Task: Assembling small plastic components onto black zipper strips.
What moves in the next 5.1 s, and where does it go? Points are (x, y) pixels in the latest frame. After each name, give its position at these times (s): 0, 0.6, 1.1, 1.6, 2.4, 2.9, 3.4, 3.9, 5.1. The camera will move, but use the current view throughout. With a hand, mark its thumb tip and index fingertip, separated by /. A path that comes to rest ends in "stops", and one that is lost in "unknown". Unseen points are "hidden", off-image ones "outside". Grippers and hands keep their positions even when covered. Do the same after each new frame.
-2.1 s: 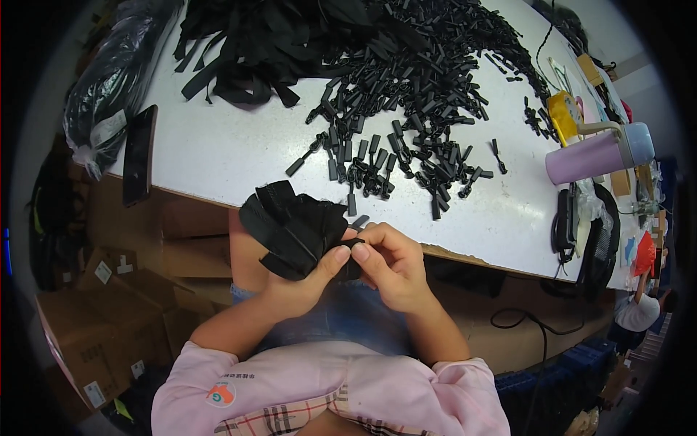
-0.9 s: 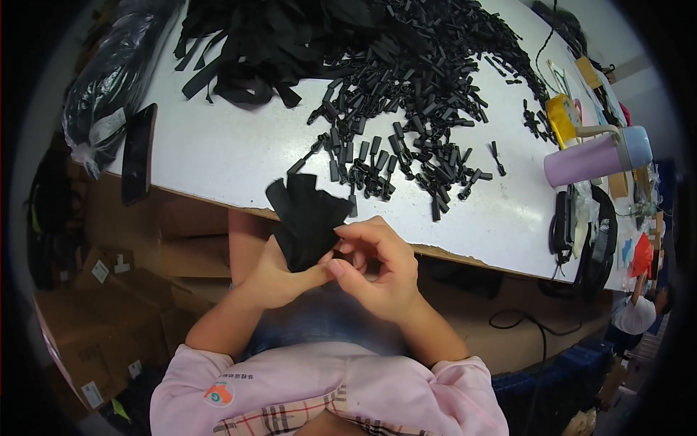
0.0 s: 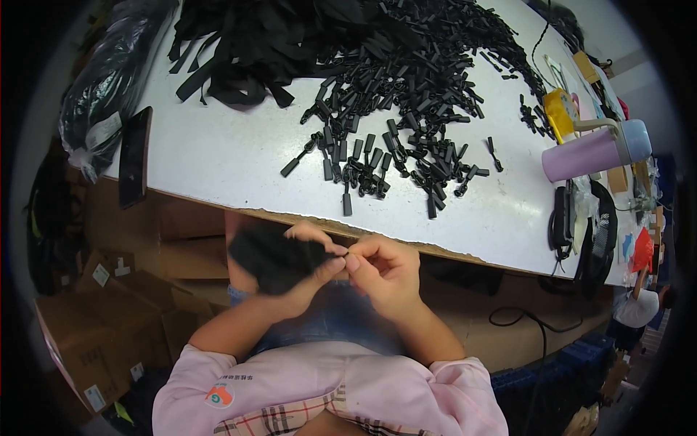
bundle of black zipper strips: (281, 257) (298, 220) (306, 227) (320, 226) (297, 226) (300, 231) (304, 235) (296, 239) (306, 220)
black zipper slider with pull tab: (384, 168) (391, 190) (355, 242) hidden hidden hidden hidden hidden hidden
left hand: (343, 261)/(340, 243) (339, 244)/(334, 225) (349, 250)/(348, 233) (350, 252)/(351, 236) (349, 260)/(346, 238) (343, 248)/(351, 226) (343, 252)/(347, 229) (338, 252)/(343, 239) (335, 260)/(334, 240)
right hand: (350, 260)/(345, 259) (394, 202)/(402, 198) (368, 247)/(364, 236) (368, 246)/(363, 234) (360, 257)/(362, 255) (353, 249)/(361, 245) (359, 252)/(356, 250) (349, 255)/(354, 248) (343, 242)/(344, 220)

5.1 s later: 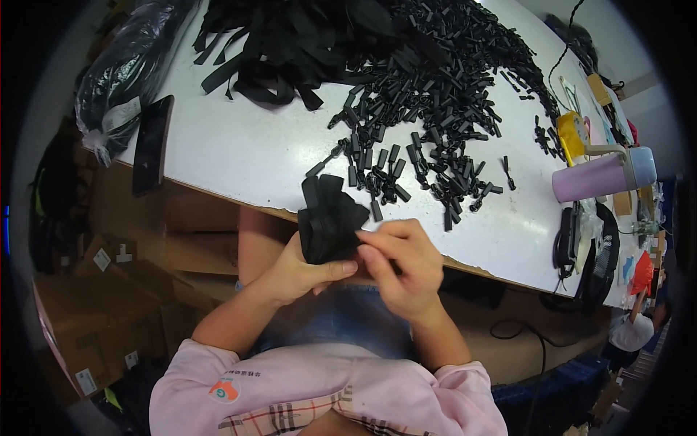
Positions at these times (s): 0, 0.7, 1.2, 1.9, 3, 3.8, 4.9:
bundle of black zipper strips: (329, 223) (327, 291) (313, 218) (321, 231) (315, 225) (318, 233) (301, 219)
black zipper slider with pull tab: (399, 191) (399, 191) (398, 190) (372, 241) hidden hidden hidden
left hand: (354, 265)/(353, 245) (365, 276)/(366, 265) (349, 246)/(346, 231) (364, 258)/(365, 241) (363, 257)/(364, 239) (361, 253)/(361, 238) (350, 261)/(344, 242)
right hand: (364, 248)/(369, 226) (367, 264)/(363, 267) (400, 201)/(407, 195) (379, 253)/(383, 244) (371, 258)/(371, 255) (369, 256)/(366, 254) (357, 254)/(357, 251)

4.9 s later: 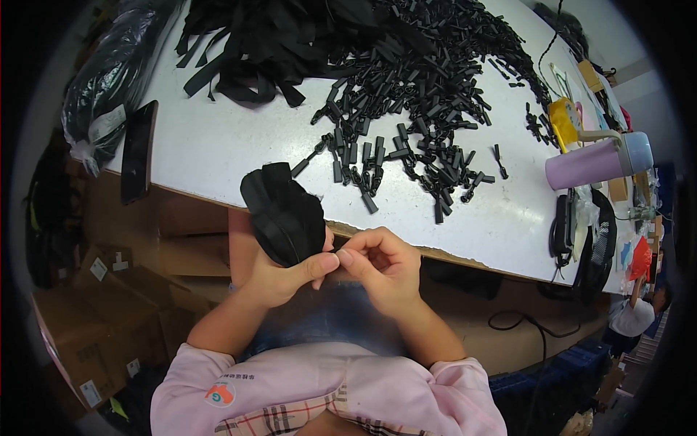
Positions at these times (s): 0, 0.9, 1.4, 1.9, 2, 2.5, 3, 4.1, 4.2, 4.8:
bundle of black zipper strips: (286, 218) (294, 209) (308, 227) (338, 241) (333, 241) (311, 229) (288, 213) (310, 220) (310, 220) (306, 213)
black zipper slider with pull tab: (377, 179) (394, 180) (362, 236) hidden hidden hidden (362, 227) hidden hidden hidden
left hand: (338, 259)/(332, 240) (329, 233)/(327, 220) (353, 251)/(353, 232) (347, 260)/(347, 240) (351, 263)/(350, 238) (356, 247)/(358, 230) (348, 240)/(347, 219) (360, 251)/(357, 234) (360, 251)/(358, 234) (353, 245)/(357, 222)
right hand: (345, 252)/(345, 249) (392, 216)/(396, 197) (373, 248)/(370, 236) (367, 258)/(362, 242) (368, 257)/(366, 241) (371, 255)/(372, 238) (370, 242)/(380, 225) (371, 251)/(375, 252) (372, 251)/(375, 252) (367, 242)/(370, 241)

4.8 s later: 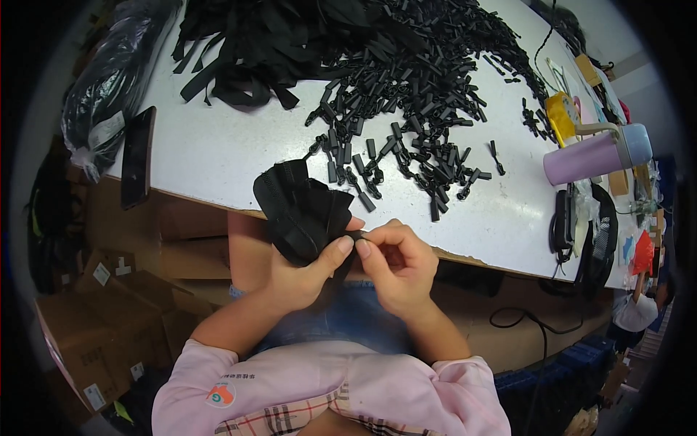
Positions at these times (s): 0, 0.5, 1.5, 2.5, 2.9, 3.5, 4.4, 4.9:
bundle of black zipper strips: (302, 214) (306, 221) (313, 235) (316, 222) (309, 235) (302, 232) (303, 234) (309, 209)
left hand: (348, 244)/(352, 221) (349, 247)/(352, 225) (351, 263)/(353, 238) (350, 254)/(349, 244) (355, 259)/(354, 247) (351, 261)/(352, 238) (349, 263)/(352, 247) (329, 236)/(330, 227)
right hand: (362, 241)/(365, 240) (360, 246)/(359, 246) (362, 255)/(365, 239) (359, 253)/(363, 241) (363, 256)/(366, 244) (361, 256)/(361, 239) (365, 259)/(366, 245) (335, 256)/(342, 239)

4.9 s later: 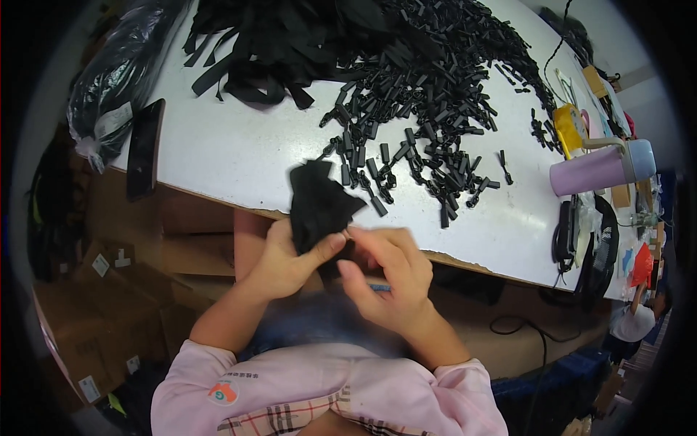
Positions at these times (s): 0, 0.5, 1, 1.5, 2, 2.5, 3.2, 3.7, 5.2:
bundle of black zipper strips: (321, 210) (339, 227) (339, 228) (305, 213) (292, 209) (294, 210) (290, 211) (286, 212) (311, 235)
left hand: (341, 238)/(342, 229) (363, 279)/(367, 250) (359, 285)/(359, 255) (341, 245)/(336, 246) (330, 239)/(333, 237) (334, 240)/(333, 242) (327, 241)/(330, 244) (327, 244)/(333, 240) (356, 266)/(361, 249)
right hand: (347, 259)/(355, 243) (351, 261)/(355, 236) (354, 284)/(363, 272) (371, 283)/(381, 268) outside outside outside (550, 432)/(448, 430) (377, 268)/(376, 263)

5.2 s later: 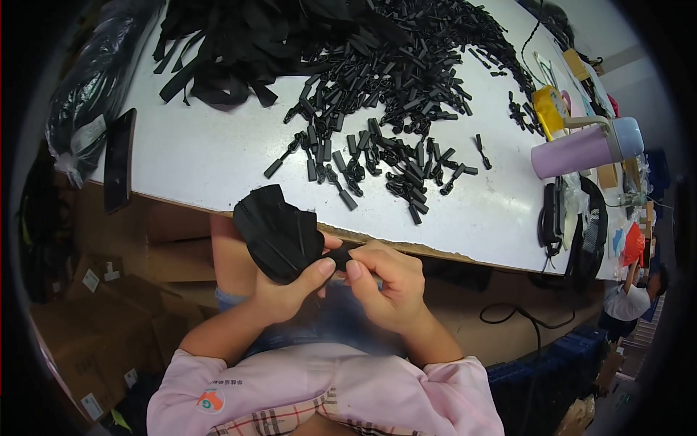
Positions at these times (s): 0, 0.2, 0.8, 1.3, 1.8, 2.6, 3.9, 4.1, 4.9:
bundle of black zipper strips: (280, 234) (280, 277) (277, 220) (288, 221) (284, 223) (278, 224) (275, 228) (276, 229) (304, 222)
black zipper slider with pull tab: hidden hidden (364, 183) (356, 203) (334, 226) (328, 222) hidden hidden hidden
left hand: (327, 263)/(333, 246) (335, 271)/(340, 249) (315, 246)/(315, 228) (329, 248)/(328, 231) (331, 246)/(333, 232) (330, 249)/(327, 230) (326, 246)/(331, 226) (332, 253)/(332, 235) (327, 254)/(329, 236)
right hand: (349, 264)/(347, 259) (349, 262)/(347, 259) (366, 216)/(367, 194) (369, 218)/(369, 208) (347, 246)/(342, 229) (343, 249)/(343, 230) (338, 252)/(339, 249) (343, 256)/(342, 255) (318, 256)/(319, 212)

